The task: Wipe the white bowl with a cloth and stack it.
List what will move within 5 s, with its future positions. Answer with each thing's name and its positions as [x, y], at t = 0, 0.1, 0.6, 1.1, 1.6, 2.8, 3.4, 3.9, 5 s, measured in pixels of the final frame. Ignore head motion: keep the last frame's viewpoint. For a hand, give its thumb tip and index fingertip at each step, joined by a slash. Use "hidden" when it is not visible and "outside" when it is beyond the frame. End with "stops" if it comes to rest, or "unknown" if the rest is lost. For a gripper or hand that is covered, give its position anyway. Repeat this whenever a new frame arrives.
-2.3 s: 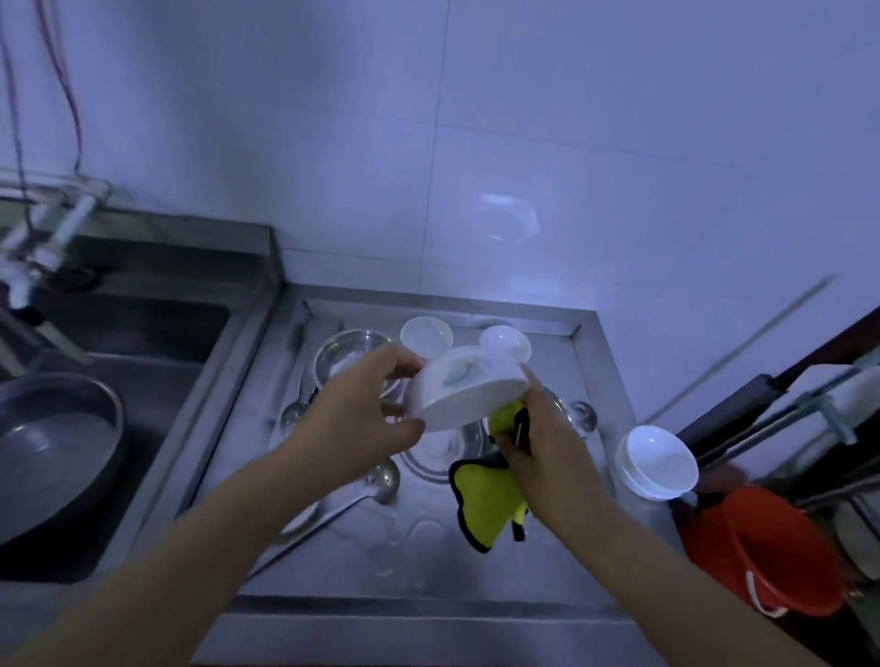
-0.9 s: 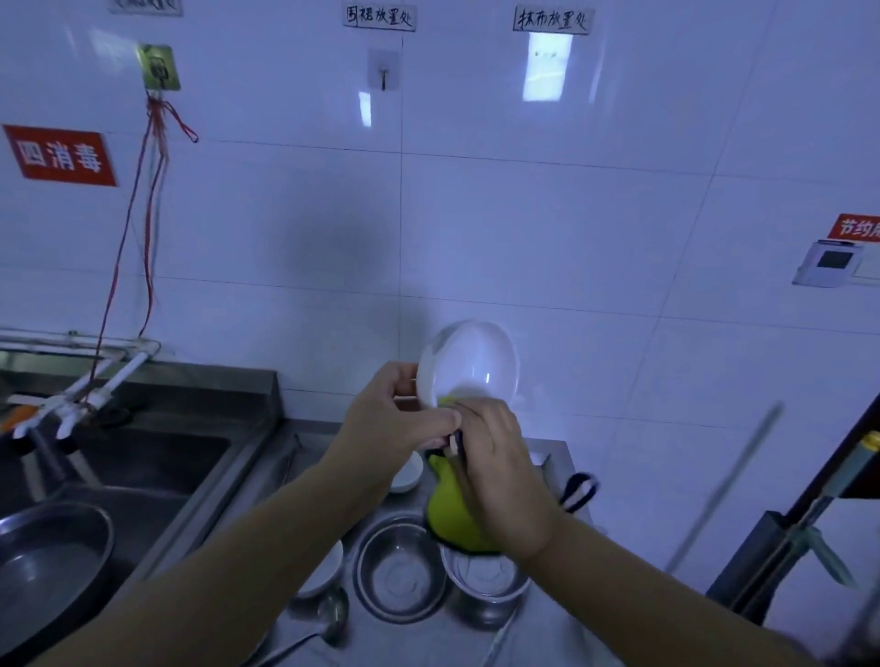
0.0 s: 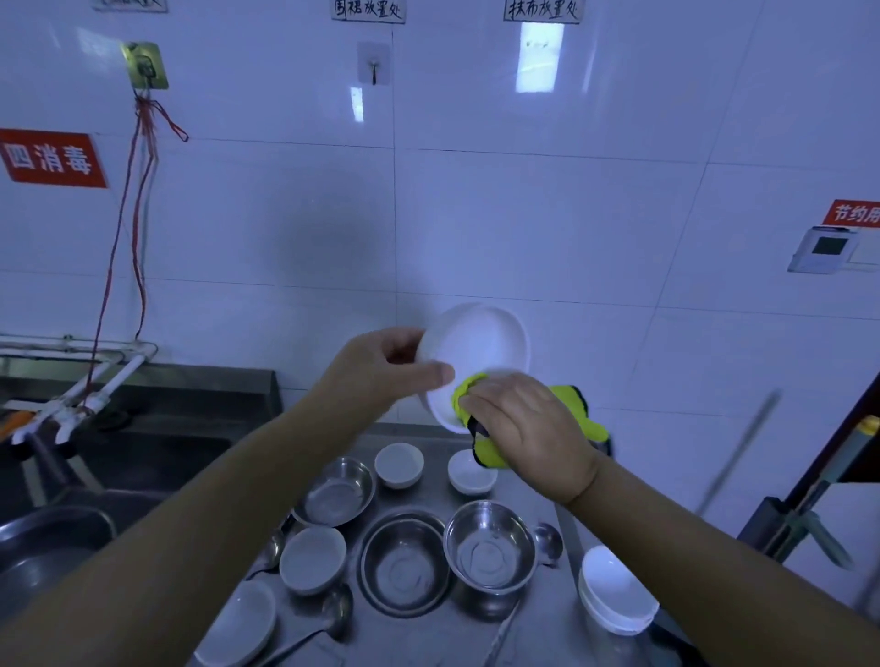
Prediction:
yellow-green cloth: [550, 413] [579, 441] [594, 416] [528, 474] [522, 511] [500, 527] [516, 520] [472, 521] [540, 502]
white bowl: [473, 360] [479, 332] [498, 345] [495, 378] [491, 387] [474, 402] [478, 401] [479, 392] [469, 444]
left hand: [450, 385]/[454, 349] [463, 387]/[458, 346] [475, 355]/[478, 337] [477, 373]/[479, 357] [470, 387]/[476, 364] [482, 441]/[475, 415] [477, 445]/[481, 419] [452, 410]/[457, 394] [426, 439]/[447, 449]
right hand: [481, 400]/[468, 384] [484, 389]/[467, 370] [507, 390]/[491, 371] [504, 413]/[490, 400] [499, 431]/[484, 419] [498, 401]/[502, 371] [497, 404]/[475, 380] [464, 498]/[466, 413] [525, 425]/[512, 377]

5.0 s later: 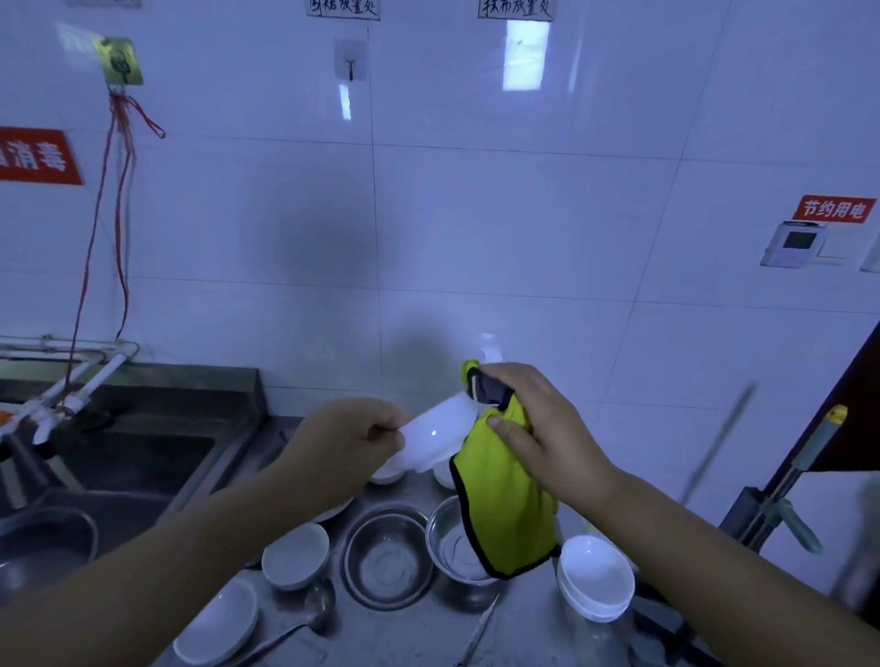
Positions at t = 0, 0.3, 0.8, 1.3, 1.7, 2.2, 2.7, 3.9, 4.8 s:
yellow-green cloth: [502, 488] [446, 506] [465, 482] [478, 476] [442, 449] [449, 483] [504, 504] [428, 604] [456, 573]
white bowl: [435, 433] [427, 425] [433, 378] [441, 365] [427, 367] [438, 347] [454, 413] [422, 452] [455, 493]
left hand: [392, 429]/[413, 438] [422, 409]/[443, 408] [401, 376]/[410, 367] [411, 369]/[420, 360] [428, 357]/[427, 346] [426, 358]/[435, 357] [420, 402]/[433, 405] [417, 519]/[399, 525] [389, 498]/[386, 514]
right hand: [489, 414]/[477, 367] [434, 435]/[427, 383] [472, 395]/[465, 351] [485, 382]/[472, 352] [443, 378]/[448, 324] [446, 402]/[439, 355] [503, 392]/[489, 348] [439, 516]/[428, 512] [471, 534]/[462, 532]

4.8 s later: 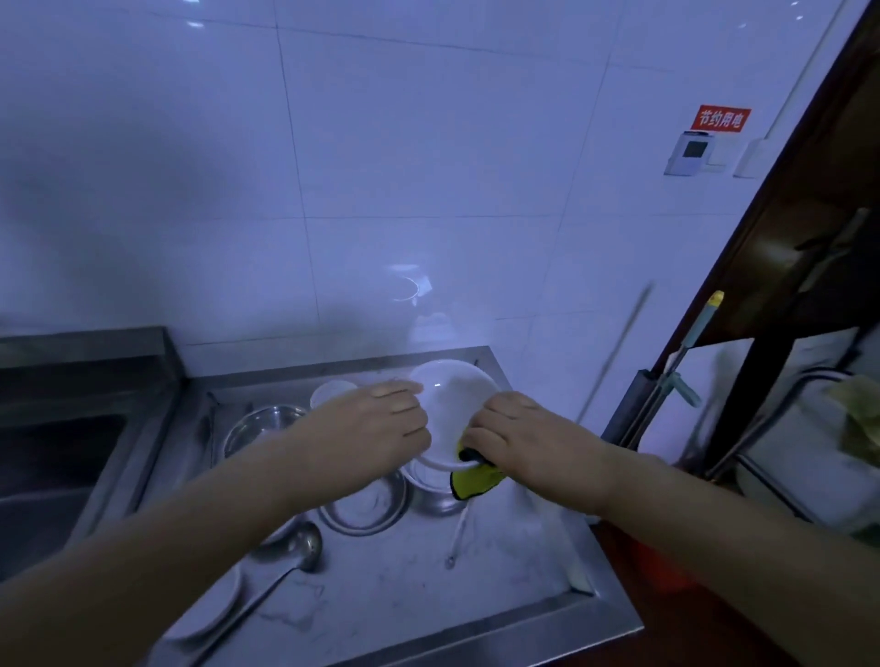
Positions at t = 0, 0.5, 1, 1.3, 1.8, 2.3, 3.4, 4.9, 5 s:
yellow-green cloth: [476, 477] [529, 536] [651, 507] [684, 496] [667, 496] [601, 497] [335, 546] [341, 407] [315, 384]
white bowl: [451, 410] [496, 452] [551, 426] [567, 436] [560, 446] [544, 460] stops
white bowl: [279, 531] [279, 531] [279, 531] [279, 531] [279, 531] [279, 531] [266, 510] [272, 319] [275, 306]
left hand: [403, 423]/[402, 440] [457, 480]/[451, 490] [549, 456]/[535, 459] [563, 464]/[554, 468] [537, 489]/[550, 480] [518, 503]/[524, 480] [219, 517]/[218, 519] [243, 372]/[223, 312] [258, 352]/[227, 297]
right hand: [484, 441]/[474, 441] [519, 489]/[509, 490] [662, 504]/[641, 462] [685, 487]/[670, 463] [675, 495]/[656, 464] [616, 488]/[587, 467] [363, 541]/[328, 506] [357, 358]/[346, 296] [338, 350]/[309, 288]

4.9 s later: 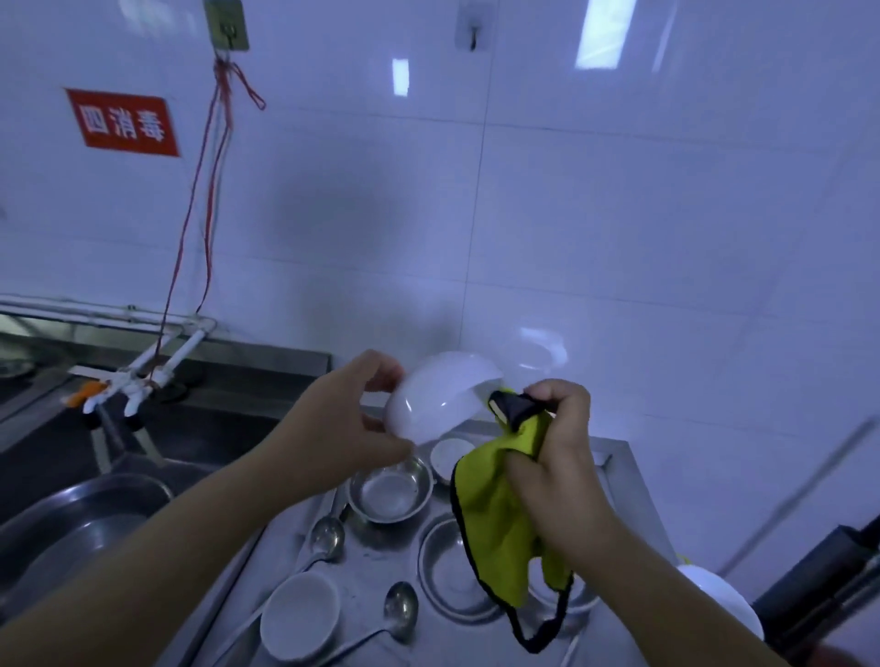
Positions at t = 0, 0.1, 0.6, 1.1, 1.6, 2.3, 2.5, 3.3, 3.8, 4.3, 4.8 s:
yellow-green cloth: [498, 512] [482, 484] [499, 473] [512, 483] [499, 484] [539, 461] [520, 415] [519, 510] [508, 505] [532, 478] [522, 542]
white bowl: [443, 396] [450, 387] [485, 350] [528, 336] [543, 320] [519, 346] [531, 314] [532, 345] [527, 338] [526, 341] [512, 358]
left hand: [413, 448]/[411, 389] [433, 435]/[419, 377] [472, 422]/[457, 351] [514, 391]/[505, 335] [526, 381]/[548, 327] [505, 361]/[511, 339] [525, 390]/[508, 307] [521, 406]/[538, 349] [522, 373]/[522, 330] [502, 370]/[511, 341] [488, 381]/[495, 362]
right hand: [519, 458]/[526, 398] [506, 451]/[498, 388] [488, 395]/[478, 374] [517, 382]/[513, 364] [533, 384]/[520, 358] [516, 388]/[512, 371] [528, 387]/[513, 352] [523, 403]/[515, 378] [534, 413]/[508, 371] [541, 403]/[508, 375] [528, 442]/[472, 368]

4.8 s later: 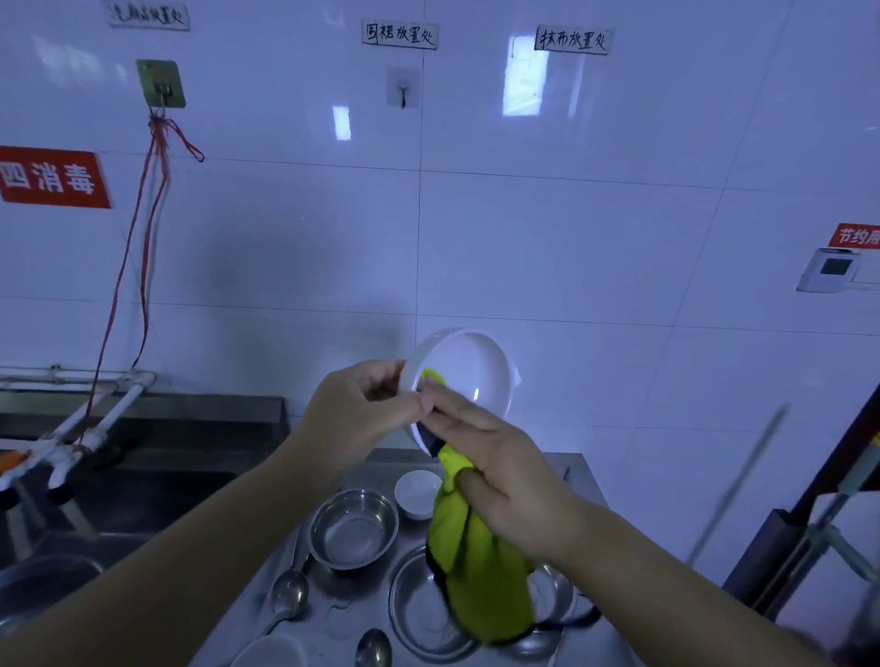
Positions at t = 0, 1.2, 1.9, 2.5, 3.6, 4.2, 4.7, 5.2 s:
yellow-green cloth: [477, 557] [506, 531] [458, 505] [475, 536] [465, 513] [494, 515] [504, 568] [488, 581]
white bowl: [458, 384] [464, 406] [461, 405] [432, 379] [453, 374] [444, 449] [452, 451] [451, 446]
left hand: [432, 408]/[439, 389] [419, 424]/[409, 445] [446, 406]/[468, 396] [405, 370]/[419, 364] [446, 374]/[447, 368] [443, 427]/[430, 444] [406, 504]/[411, 495] [419, 505]/[414, 501]
right hand: [475, 461]/[419, 397] [488, 447]/[470, 445] [465, 428]/[446, 376] [491, 439]/[473, 385] [483, 424]/[478, 367] [477, 438]/[440, 391] [488, 518]/[477, 487] [497, 514]/[485, 493]

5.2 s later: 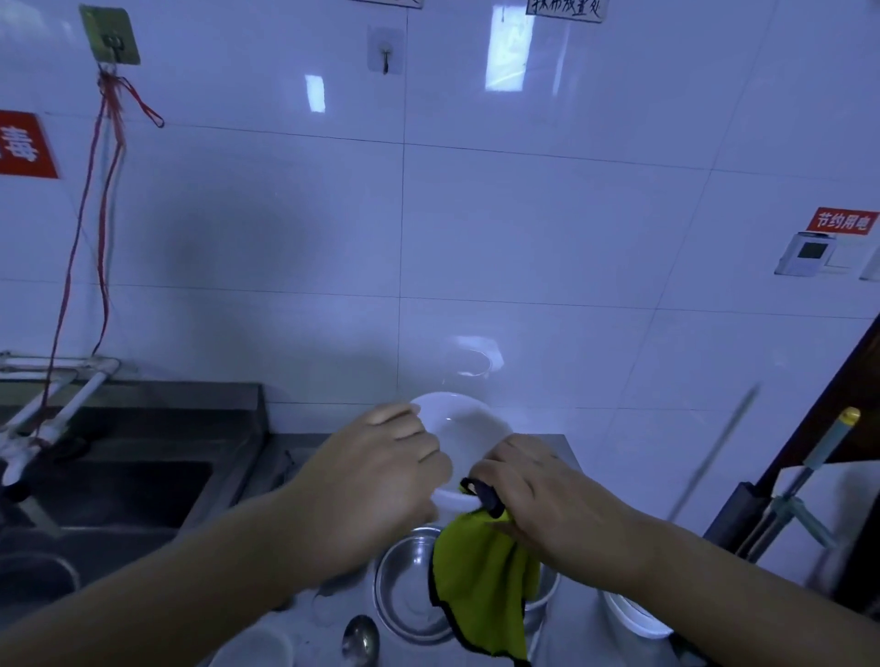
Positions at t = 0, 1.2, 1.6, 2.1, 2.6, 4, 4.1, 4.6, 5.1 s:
yellow-green cloth: [484, 575] outside outside outside outside outside outside [257, 625] [294, 566]
white bowl: [455, 446] [572, 590] [659, 596] outside outside outside stops
white bowl: [253, 651] hidden hidden hidden hidden outside outside [246, 512] [248, 436]
left hand: [412, 501]/[407, 496] [511, 647]/[517, 652] [648, 639]/[627, 638] outside outside outside outside [199, 537]/[215, 497] [219, 476]/[209, 413]
right hand: [492, 505]/[480, 485] outside/[586, 625] outside outside outside outside outside [290, 584]/[304, 504] [321, 513]/[325, 425]

